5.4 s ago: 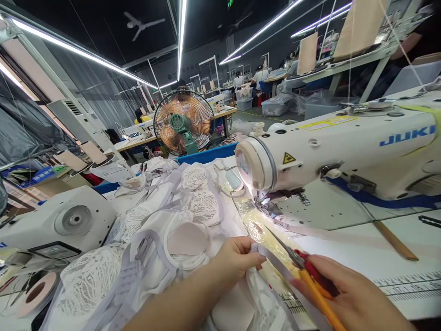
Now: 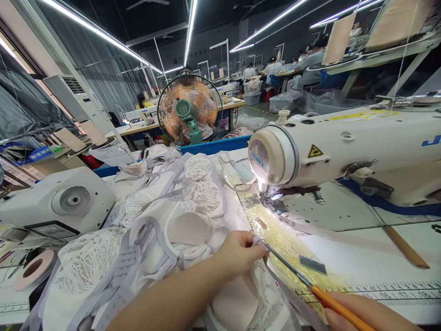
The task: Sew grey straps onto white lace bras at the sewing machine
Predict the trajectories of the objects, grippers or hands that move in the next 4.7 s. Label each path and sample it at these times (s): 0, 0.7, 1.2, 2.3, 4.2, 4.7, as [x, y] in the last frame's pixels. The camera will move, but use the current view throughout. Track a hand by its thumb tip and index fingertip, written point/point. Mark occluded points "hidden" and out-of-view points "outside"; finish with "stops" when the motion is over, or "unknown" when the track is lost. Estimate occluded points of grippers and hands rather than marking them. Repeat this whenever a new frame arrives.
scissors with red and orange handles: hidden hidden [293, 250] [293, 241] hidden [285, 256]
white lace bra: [245, 300] [245, 299] [243, 299] [247, 294] [245, 306] [244, 309]
grey strap: [293, 299] [292, 297] [294, 300] [288, 291] hidden hidden
left hand: [275, 252]/[262, 256] [271, 251]/[262, 254] [280, 259]/[267, 258] [277, 255]/[267, 256] [278, 253]/[267, 253] [278, 261]/[271, 259]

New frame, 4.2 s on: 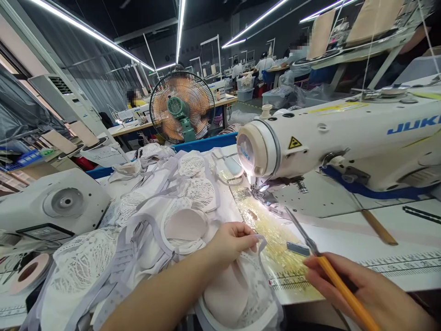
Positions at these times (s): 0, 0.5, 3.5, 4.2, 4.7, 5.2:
scissors with red and orange handles: hidden [280, 244] hidden hidden hidden [303, 197]
white lace bra: [236, 291] [235, 294] [237, 324] hidden hidden outside
left hand: [264, 240]/[256, 241] [265, 248]/[259, 246] [233, 266]/[235, 260] outside outside unknown

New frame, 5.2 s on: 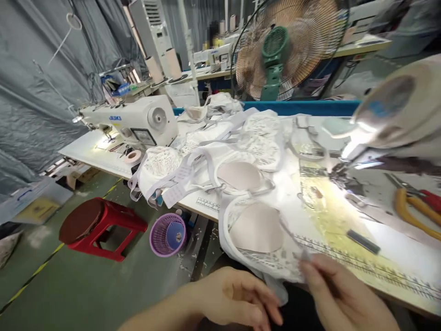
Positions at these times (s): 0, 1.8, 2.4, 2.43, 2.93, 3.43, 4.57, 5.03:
white lace bra: [260, 239] [283, 260] [295, 254] [294, 254] [295, 270] [293, 257] [302, 252] [307, 252]
left hand: [262, 328]/[284, 306] [332, 226]/[314, 225] [324, 252]/[298, 238] [321, 251]/[294, 236] [322, 267]/[292, 248] [311, 256]/[287, 249] [339, 266]/[300, 254] [345, 271]/[311, 262]

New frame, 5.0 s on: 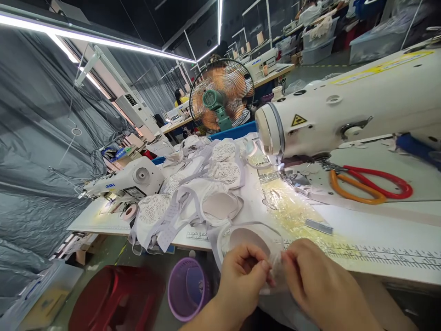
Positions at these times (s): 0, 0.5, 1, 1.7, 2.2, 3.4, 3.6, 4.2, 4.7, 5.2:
white lace bra: [255, 257] [261, 278] [261, 272] [261, 270] [264, 267] [259, 267] [258, 267] [258, 272] [267, 251] [229, 249]
left hand: [275, 264]/[265, 267] [294, 264]/[303, 265] [287, 253]/[286, 261] [289, 258]/[288, 263] [278, 246]/[275, 251] [291, 253]/[277, 250] [288, 249]/[275, 248] [250, 219]/[244, 221] [237, 185]/[230, 187] [190, 165]/[186, 167]
right hand: [282, 263]/[285, 276] [307, 260]/[311, 275] [320, 250]/[310, 241] [297, 250]/[299, 265] [322, 286]/[334, 303] [287, 256]/[280, 253] [292, 256]/[295, 268] [288, 286]/[298, 302] [409, 320]/outside outside

